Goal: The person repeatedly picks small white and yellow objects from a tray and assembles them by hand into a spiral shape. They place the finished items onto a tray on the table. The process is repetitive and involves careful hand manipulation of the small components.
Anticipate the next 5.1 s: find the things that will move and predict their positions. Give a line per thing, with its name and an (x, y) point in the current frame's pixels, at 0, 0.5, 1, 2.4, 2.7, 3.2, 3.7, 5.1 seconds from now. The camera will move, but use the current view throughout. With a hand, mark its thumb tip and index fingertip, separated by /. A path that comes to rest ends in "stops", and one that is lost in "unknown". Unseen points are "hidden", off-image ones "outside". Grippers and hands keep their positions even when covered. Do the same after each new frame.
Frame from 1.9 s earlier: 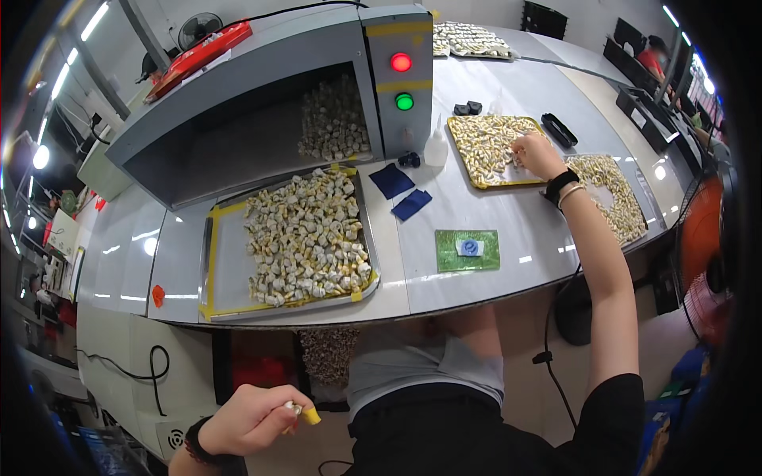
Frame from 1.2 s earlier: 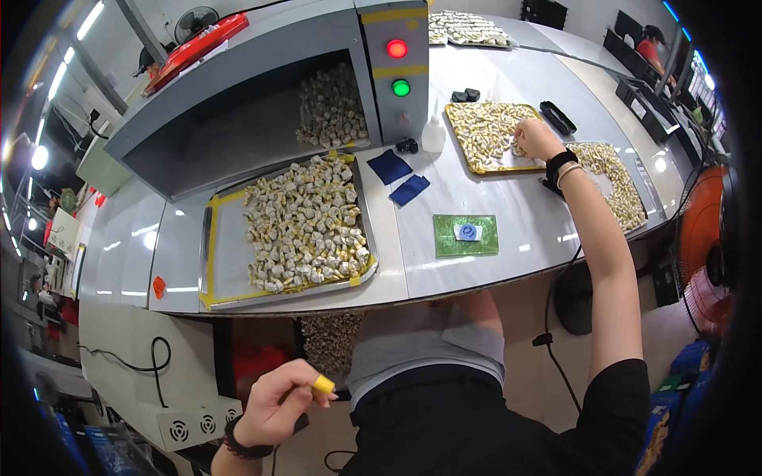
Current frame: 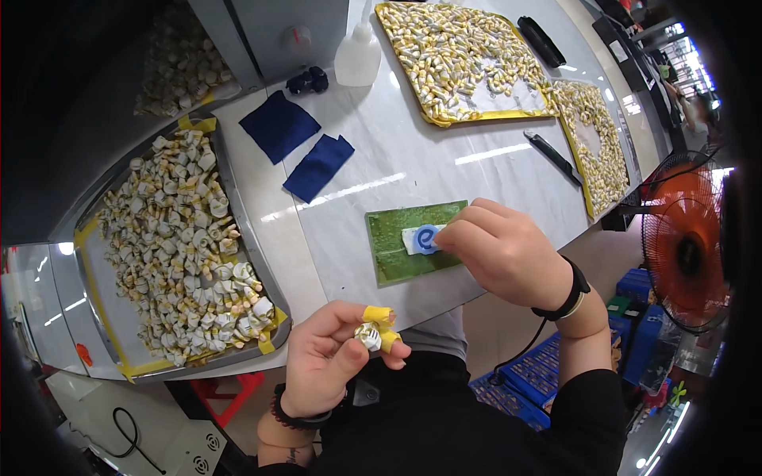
white and yellow figurine body: (369, 337) (392, 337) (410, 345) (389, 370) (385, 374) (391, 367) (394, 357) (400, 359)
small white and yellow figurine limb: (434, 260) (416, 315) hidden (401, 382) (400, 385) (410, 378) (416, 363) (397, 379)
small white and yellow figurine limb: hidden hidden hidden hidden hidden (441, 240) (426, 251) (415, 373)
left hand: (356, 350)/(383, 309) (367, 329)/(399, 327) (391, 330)/(409, 335) (398, 395)/(392, 346) (398, 391)/(391, 350) (405, 387)/(386, 344) (408, 369)/(386, 338) (421, 379)/(400, 337)
right hand: (462, 251)/(455, 242) (448, 299)/(432, 295) (429, 330)/(428, 311) (584, 125)/(583, 119) (598, 118)/(595, 114) (464, 250)/(455, 244) (453, 258)/(444, 253) (439, 366)/(436, 352)

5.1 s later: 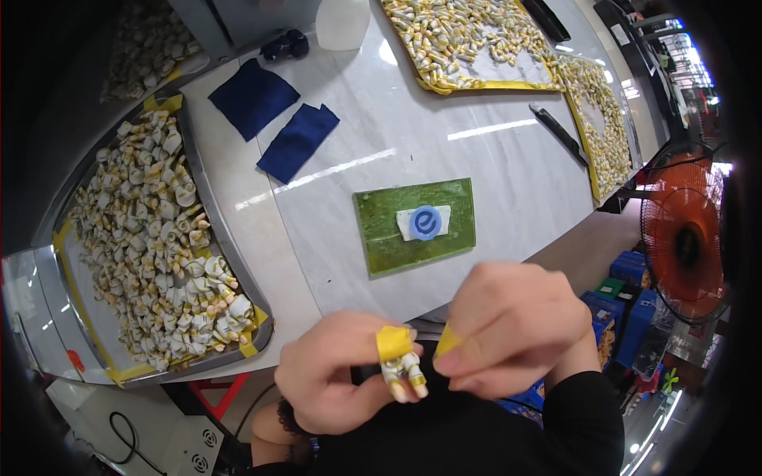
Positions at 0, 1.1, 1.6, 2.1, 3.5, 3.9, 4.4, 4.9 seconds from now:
white and yellow figurine body: hidden hidden hidden (302, 403) (347, 365) (346, 357) (352, 361) (390, 355)
small white and yellow figurine limb: hidden hidden hidden hidden hidden (465, 238) (454, 270) (436, 315)
left hand: (423, 387)/(398, 341) (115, 143)/(107, 107) (127, 176)/(117, 140) (328, 427)/(337, 404) (336, 402)/(353, 340) (335, 394)/(349, 333) (337, 390)/(351, 332) (357, 346)/(393, 350)
right hand: (446, 377)/(444, 365) (462, 349)/(468, 320) (546, 114)/(551, 95) (509, 65)/(502, 52) (503, 134)/(495, 120) (480, 240)/(472, 232) (465, 230)/(454, 225) (452, 299)/(446, 291)

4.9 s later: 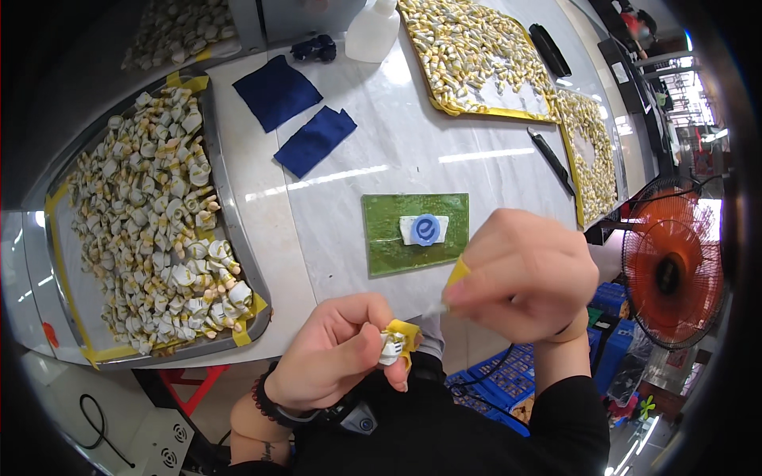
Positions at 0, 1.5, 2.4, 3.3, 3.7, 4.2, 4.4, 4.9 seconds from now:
white and yellow figurine body: (391, 346) (425, 361) (434, 366) (340, 350) (352, 366) (359, 368) (361, 346) (394, 363)
small white and yellow figurine limb: (438, 308) (444, 372) hidden (350, 368) (367, 384) (378, 387) (387, 354) (419, 371)
small white and yellow figurine limb: hidden hidden hidden hidden (469, 254) (434, 238) (425, 242) (418, 349)
left hand: (363, 335)/(391, 344) (436, 382)/(421, 345) (431, 390)/(415, 328) (336, 376)/(338, 319) (353, 386)/(345, 334) (355, 397)/(354, 333) (383, 382)/(346, 322) (415, 378)/(391, 343)
right hand: (451, 295)/(451, 285) (469, 365)/(475, 357) (487, 365)/(490, 352) (597, 158)/(594, 152) (485, 240)/(485, 234) (466, 250)/(452, 234) (456, 257)/(444, 241) (434, 342)/(437, 336)

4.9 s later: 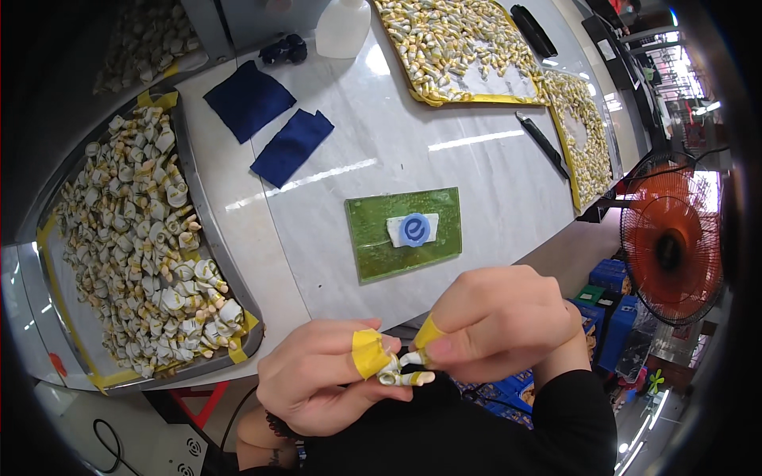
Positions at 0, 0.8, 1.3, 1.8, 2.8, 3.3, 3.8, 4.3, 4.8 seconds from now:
white and yellow figurine body: (389, 372) (396, 358) (397, 368) (382, 385) hidden hidden hidden hidden hidden
small white and yellow figurine limb: (416, 378) (420, 372) (397, 377) (393, 404) hidden hidden hidden hidden hidden
small white and yellow figurine limb: (412, 358) (416, 350) (409, 390) hidden hidden hidden hidden hidden hidden
white and yellow figurine body: hidden hidden hidden hidden hidden (341, 457) (340, 352) (347, 336) (355, 319)
left hand: (412, 384)/(384, 353) (421, 371)/(385, 340) (398, 383)/(397, 356) (365, 398)/(354, 377) (120, 70)/(120, 46) outside/(364, 461) (289, 320)/(351, 327) (329, 317)/(368, 297) (348, 338)/(381, 287)
right hand: (428, 349)/(430, 345) (425, 354)/(425, 348) (419, 391)/(421, 369) (430, 387)/(417, 366) (541, 207)/(555, 190) (492, 72)/(488, 66) (480, 226)/(469, 216) (453, 241)/(445, 230) (452, 245)/(440, 231)

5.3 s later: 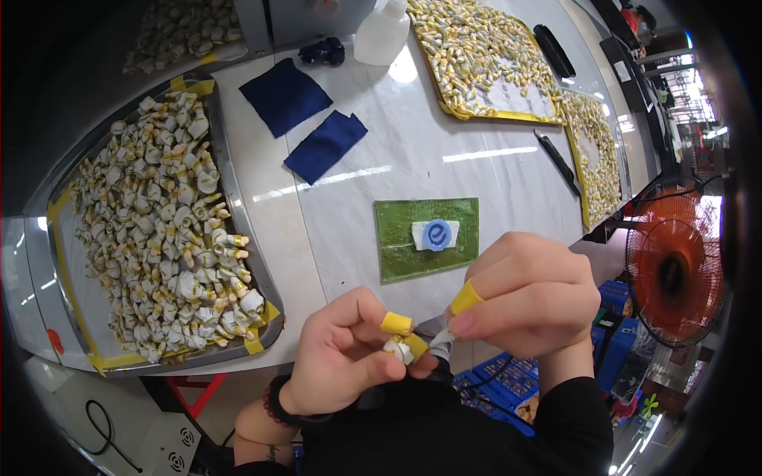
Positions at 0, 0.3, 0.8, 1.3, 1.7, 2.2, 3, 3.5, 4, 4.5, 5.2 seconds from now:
white and yellow figurine body: (399, 351) (399, 343) (417, 356) (424, 357) (426, 366) (379, 357) (393, 374) (397, 362) (412, 377) (415, 370) (417, 369)
small white and yellow figurine limb: (442, 337) (427, 337) (437, 351) (446, 365) (446, 375) (397, 369) (416, 385) (423, 369) (437, 382) (440, 378) (418, 380)
small white and yellow figurine limb: hidden hidden hidden hidden hidden hidden (461, 242) (438, 248) (433, 361) (437, 353) (432, 391)
left hand: (392, 366)/(410, 312) (375, 331)/(420, 323) (404, 337)/(431, 343) (438, 375)/(426, 332) (434, 389)/(415, 352) (401, 374)/(380, 331) (418, 400)/(389, 351) (414, 372)/(390, 343) (434, 384)/(414, 359) (433, 379)/(413, 349) (418, 380)/(410, 354)
right hand: (458, 322)/(455, 315) (451, 320)/(442, 315) (442, 347)/(441, 325) (463, 344)/(471, 351) (456, 357)/(479, 364) (610, 153)/(613, 142) (492, 250)/(481, 232) (461, 271)/(458, 256) (447, 357)/(453, 353) (447, 353)/(455, 344) (437, 384)/(442, 370)

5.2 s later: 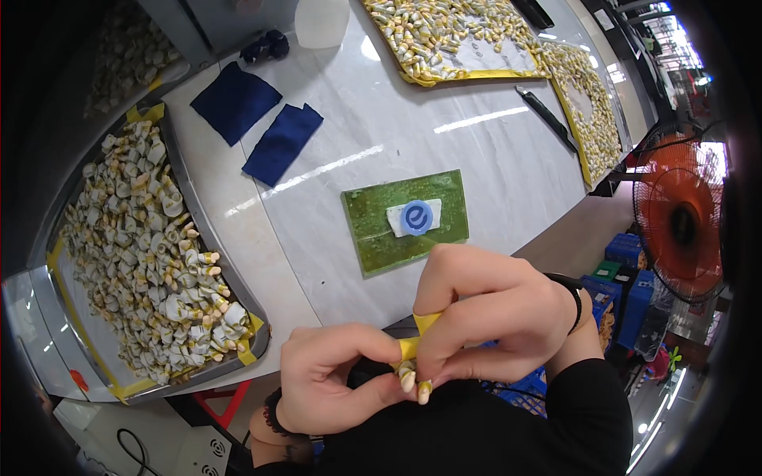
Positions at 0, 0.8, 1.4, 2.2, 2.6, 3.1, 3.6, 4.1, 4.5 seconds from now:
white and yellow figurine body: hidden hidden hidden (376, 351) (359, 367) (371, 357) (390, 352) (406, 356) (398, 360)
small white and yellow figurine limb: hidden hidden hidden (453, 224) (438, 223) (422, 240) (390, 347) (403, 360) (414, 371)
left hand: (411, 379)/(400, 352) (79, 155)/(75, 118) (37, 175)/(26, 133) (361, 359)/(410, 340) (310, 378)/(394, 344) (352, 372)/(384, 329) (358, 338)/(399, 345) (379, 337)/(408, 340) (414, 389)/(393, 342)
right hand: (428, 384)/(429, 372) (485, 328)/(494, 314) (557, 135)/(556, 119) (479, 212)/(468, 204) (463, 227)/(453, 217) (457, 248)/(440, 234) (417, 338)/(405, 340) (419, 325)/(406, 337) (432, 361)/(414, 361)

